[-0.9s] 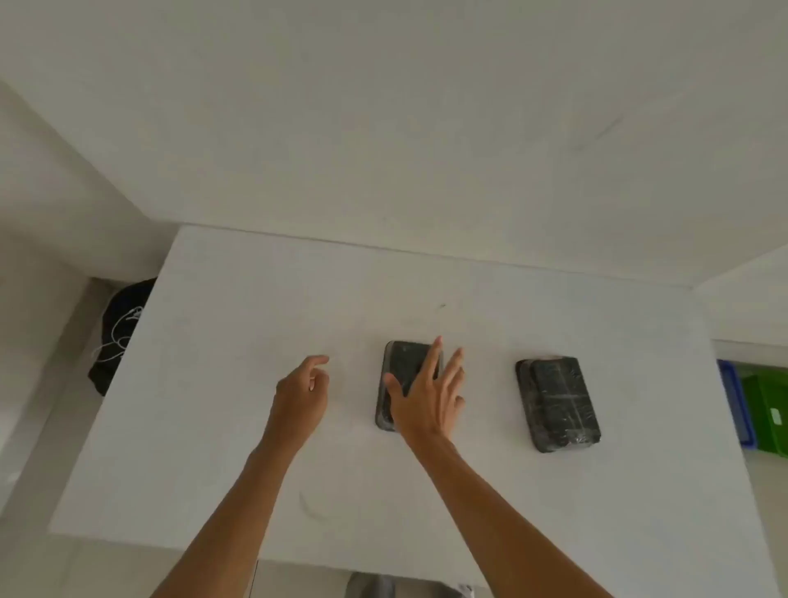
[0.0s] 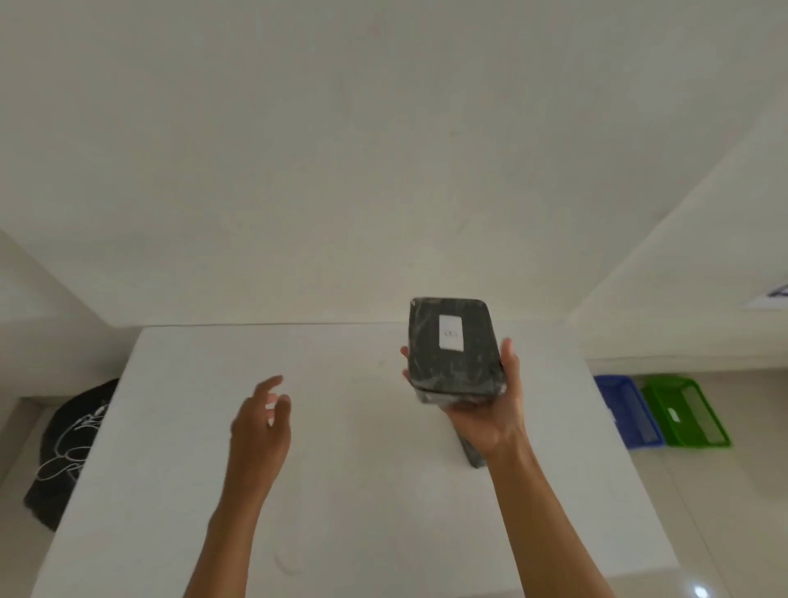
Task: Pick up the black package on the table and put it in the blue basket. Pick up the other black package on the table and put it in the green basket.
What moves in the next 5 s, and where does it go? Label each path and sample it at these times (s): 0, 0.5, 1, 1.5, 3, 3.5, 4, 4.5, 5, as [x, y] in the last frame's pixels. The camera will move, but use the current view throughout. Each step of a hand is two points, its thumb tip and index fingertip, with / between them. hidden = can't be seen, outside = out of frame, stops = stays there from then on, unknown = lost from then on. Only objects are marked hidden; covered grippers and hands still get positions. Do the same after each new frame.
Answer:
black package labeled B: [454, 349] [665, 431] outside outside [617, 415] stops
left hand: [282, 400]/[284, 381] [479, 424]/[481, 402] outside outside [642, 422]/[637, 418] outside outside outside [520, 508]/[523, 502]
right hand: [487, 336]/[442, 335] [707, 433]/[666, 429] outside outside [664, 415]/[657, 410] outside outside outside [591, 440]/[576, 433]

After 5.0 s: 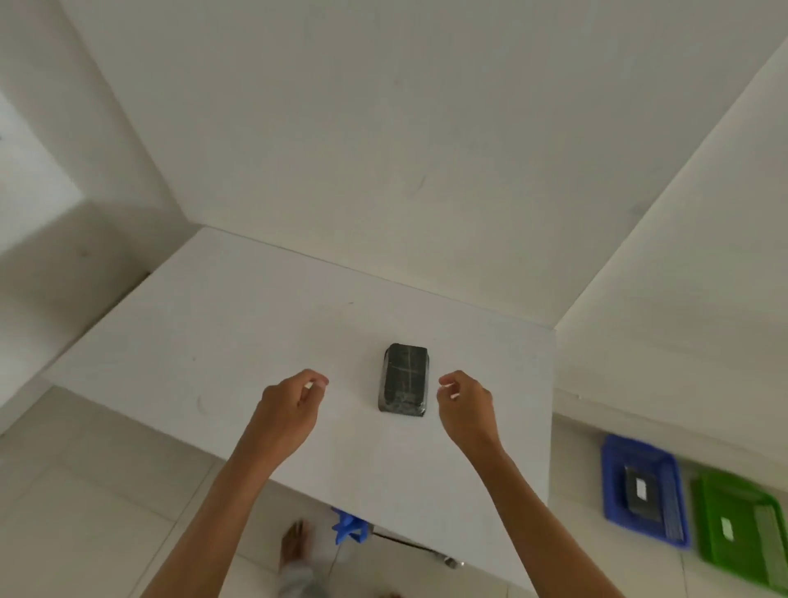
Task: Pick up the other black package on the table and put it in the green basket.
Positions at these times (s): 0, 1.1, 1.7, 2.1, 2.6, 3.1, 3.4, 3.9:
black package labeled A: [404, 379] [423, 358] outside outside outside outside outside [756, 530]
left hand: [317, 383]/[330, 387] [344, 336]/[345, 351] [612, 465]/[622, 475] outside outside outside outside [742, 501]/[728, 483]
right hand: [446, 388]/[441, 382] [429, 369]/[433, 360] outside outside outside outside outside [775, 536]/[764, 540]

